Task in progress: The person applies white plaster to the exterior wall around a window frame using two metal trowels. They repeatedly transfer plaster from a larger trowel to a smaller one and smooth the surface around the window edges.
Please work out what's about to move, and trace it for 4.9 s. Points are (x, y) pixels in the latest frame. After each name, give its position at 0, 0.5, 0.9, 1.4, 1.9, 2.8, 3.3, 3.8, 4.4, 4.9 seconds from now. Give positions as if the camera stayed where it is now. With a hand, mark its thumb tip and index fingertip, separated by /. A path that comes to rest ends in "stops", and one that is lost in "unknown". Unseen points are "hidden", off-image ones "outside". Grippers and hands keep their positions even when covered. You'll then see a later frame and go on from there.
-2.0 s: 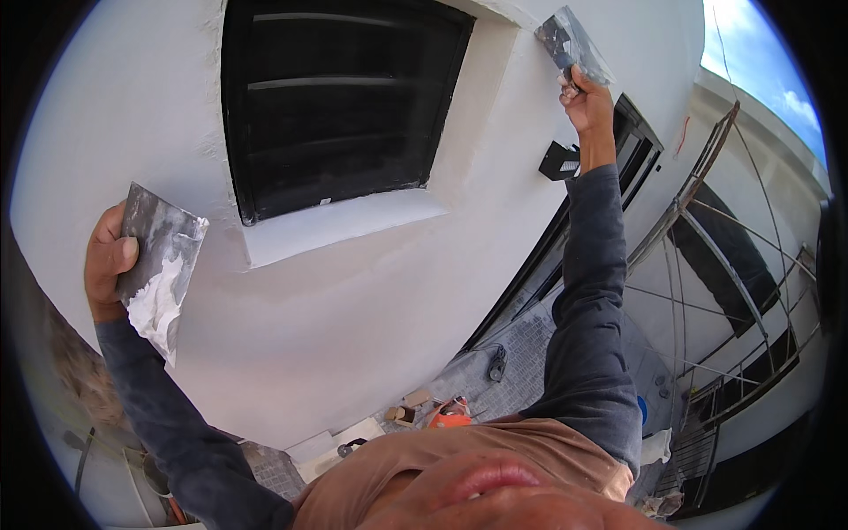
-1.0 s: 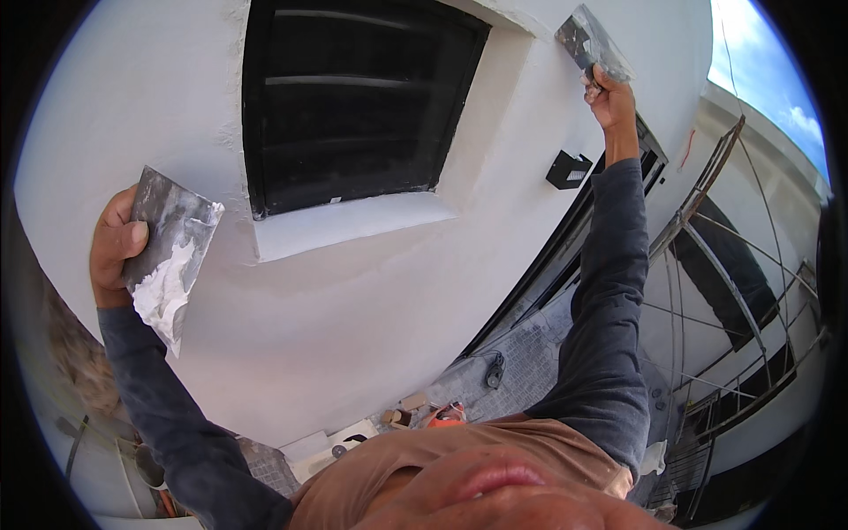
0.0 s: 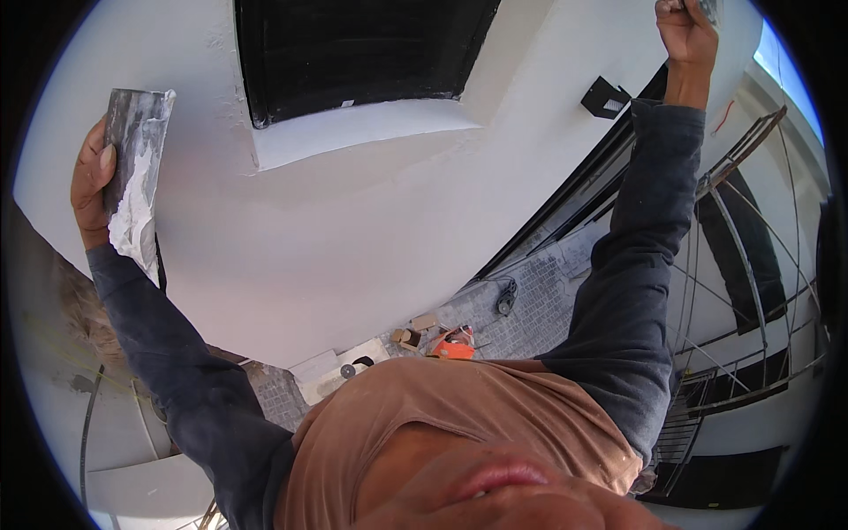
larger metal trowel blade loaded with white plaster: (136, 175) (111, 194) (119, 200) (141, 203) (158, 237) (156, 233) (154, 221) (144, 215) (300, 294) (269, 383)
smaller plaster-smeared metal trowel blade: (700, 7) (499, 248) (471, 236) (521, 188) (487, 64) (452, 92) (492, 84) (516, 97) (503, 208) (514, 122)
left hand: (105, 152)/(123, 112) (86, 168)/(111, 121) (96, 181)/(114, 159) (113, 168)/(133, 133) (121, 217)/(134, 192) (114, 213)/(140, 154) (118, 200)/(142, 142) (112, 190)/(142, 142) (287, 273)/(301, 255) (251, 375)/(258, 362)
right hand: outside (517, 250)/(512, 242) (487, 243)/(485, 236) (536, 191)/(537, 182) (507, 60)/(498, 45) (477, 77)/(455, 63) (529, 84)/(505, 68) (559, 103)/(538, 84) (526, 210)/(535, 202) (533, 117)/(534, 112)

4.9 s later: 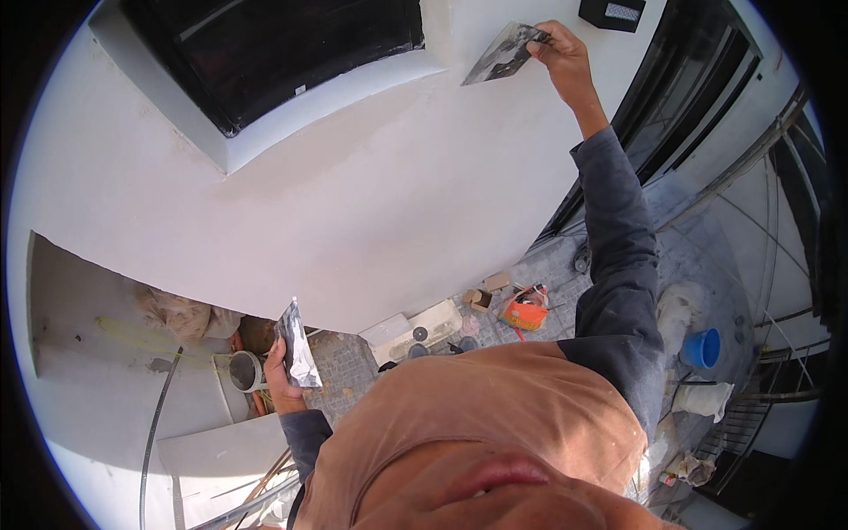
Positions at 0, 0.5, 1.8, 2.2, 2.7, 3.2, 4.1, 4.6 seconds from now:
larger metal trowel blade loaded with white plaster: (297, 347) (316, 339) (330, 319) (345, 239) (346, 237) (343, 253) (98, 218) (102, 232)
smaller plaster-smeared metal trowel blade: (506, 54) (512, 51) (489, 239) (448, 239) (420, 257) (418, 252) (471, 109) (477, 117)
left hand: (279, 340)/(288, 328) (300, 339)/(302, 324) (312, 312)/(321, 295) (324, 223)/(335, 213) (327, 224)/(339, 214) (325, 244)/(337, 231) (84, 201)/(98, 164) (82, 218)/(97, 177)
right hand: (526, 44)/(526, 37) (538, 46)/(539, 39) (495, 228)/(490, 211) (473, 257)/(446, 256) (446, 260)/(412, 269) (440, 263)/(404, 254) (471, 128)/(450, 110) (476, 131)/(480, 103)

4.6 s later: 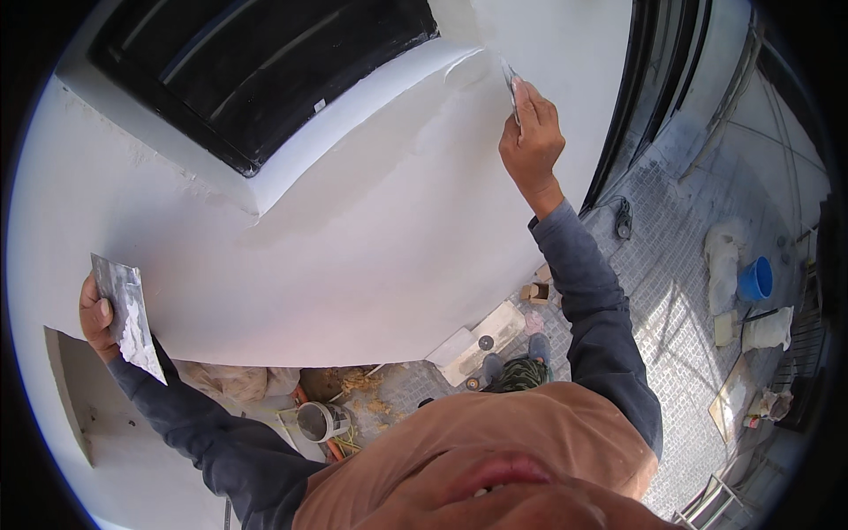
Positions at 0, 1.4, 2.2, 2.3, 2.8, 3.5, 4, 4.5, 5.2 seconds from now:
smaller plaster-smeared metal trowel blade: (513, 95) (493, 78) (480, 81) (471, 105) (437, 130) (491, 72) (435, 110) (485, 74) (464, 89)
right hand: (516, 111)/(513, 80) (498, 98)/(478, 85) (481, 101)/(465, 85) (475, 119)/(457, 105) (449, 148)/(434, 120) (490, 100)/(486, 66) (435, 135)/(414, 125) (484, 103)/(481, 65) (476, 113)/(456, 94)

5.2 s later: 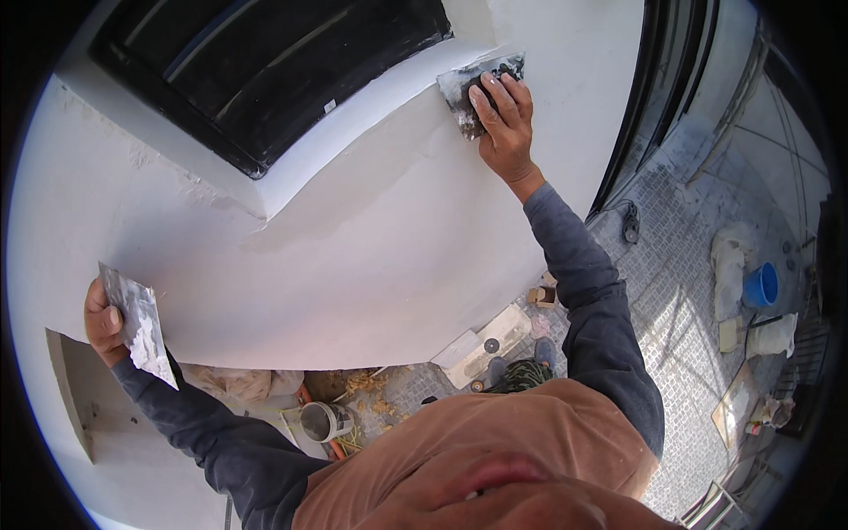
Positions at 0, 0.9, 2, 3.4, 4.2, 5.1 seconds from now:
smaller plaster-smeared metal trowel blade: (480, 91) (507, 75) (435, 138) (417, 173) (413, 168) (411, 151)
right hand: (490, 116)/(471, 96) (515, 97)/(496, 74) (434, 165)/(409, 142) (430, 198)/(389, 178) (425, 178)/(389, 174) (417, 188)/(407, 143)

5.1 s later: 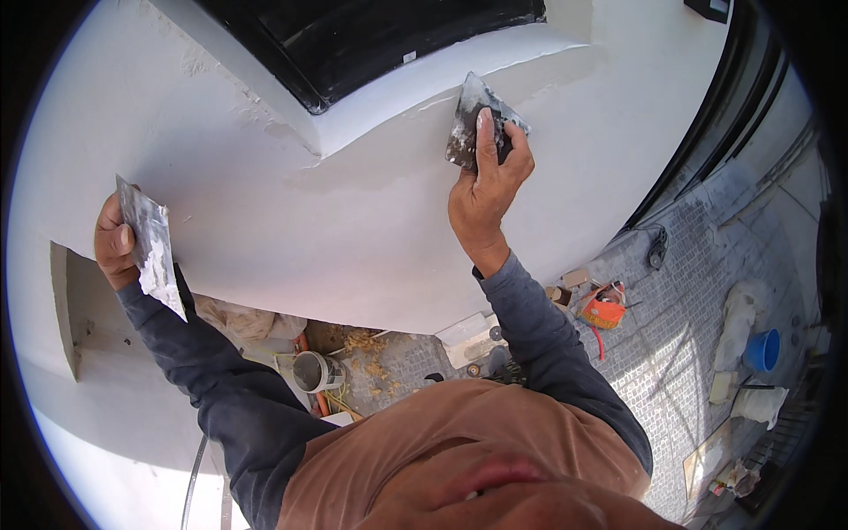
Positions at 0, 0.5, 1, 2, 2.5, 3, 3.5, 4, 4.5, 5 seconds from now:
smaller plaster-smeared metal trowel blade: (482, 122) (474, 136) (547, 120) (475, 127) (464, 137) (437, 136) (450, 184) (487, 116) (545, 95) (361, 259)
right hand: (478, 161)/(482, 113) (483, 154)/(455, 133) (531, 144)/(539, 112) (486, 141)/(452, 130) (480, 151)/(450, 145) (429, 175)/(434, 126) (460, 202)/(433, 185) (501, 135)/(476, 115) (526, 132)/(545, 90) (383, 285)/(359, 252)

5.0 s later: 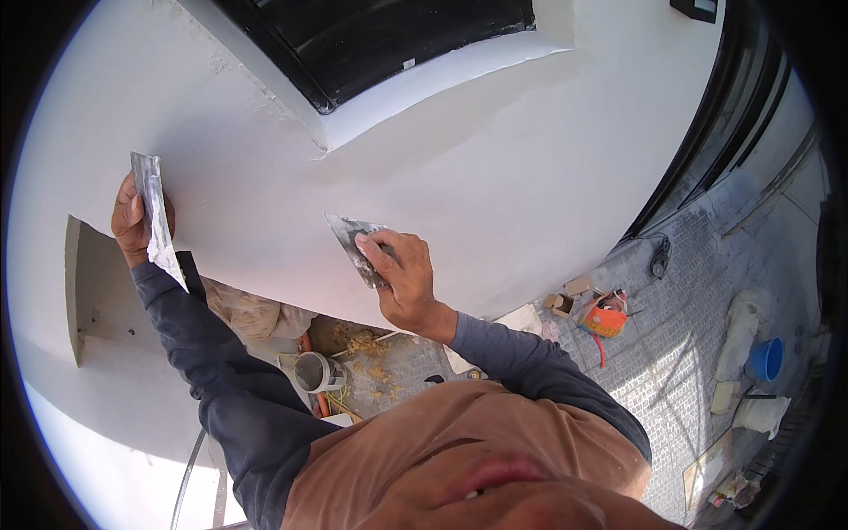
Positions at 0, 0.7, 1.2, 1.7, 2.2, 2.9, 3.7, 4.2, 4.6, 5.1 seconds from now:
larger metal trowel blade loaded with white plaster: (155, 219) (390, 231) (244, 184) (173, 211) (163, 219) (169, 216) (156, 224) (162, 221) stops
smaller plaster-smeared metal trowel blade: (362, 248) (510, 244) (537, 145) (511, 157) (414, 192) (505, 152) (346, 203) (592, 98) (493, 155) (525, 130)
left hand: (134, 207)/(153, 168) (361, 219)/(376, 200) (202, 175)/(220, 146) (143, 199)/(161, 155) (135, 206)/(156, 161) (142, 198)/(160, 160) (135, 203)/(154, 184) (138, 204)/(159, 179) (135, 204)/(157, 186) (136, 207)/(156, 190)
right hand: (381, 274)/(359, 240) (546, 249)/(495, 249) (549, 167)/(513, 144) (518, 164)/(497, 146) (432, 211)/(403, 181) (513, 159)/(498, 134) (346, 228)/(330, 192) (574, 117)/(589, 85) (514, 174)/(498, 141) (535, 152)/(522, 116)

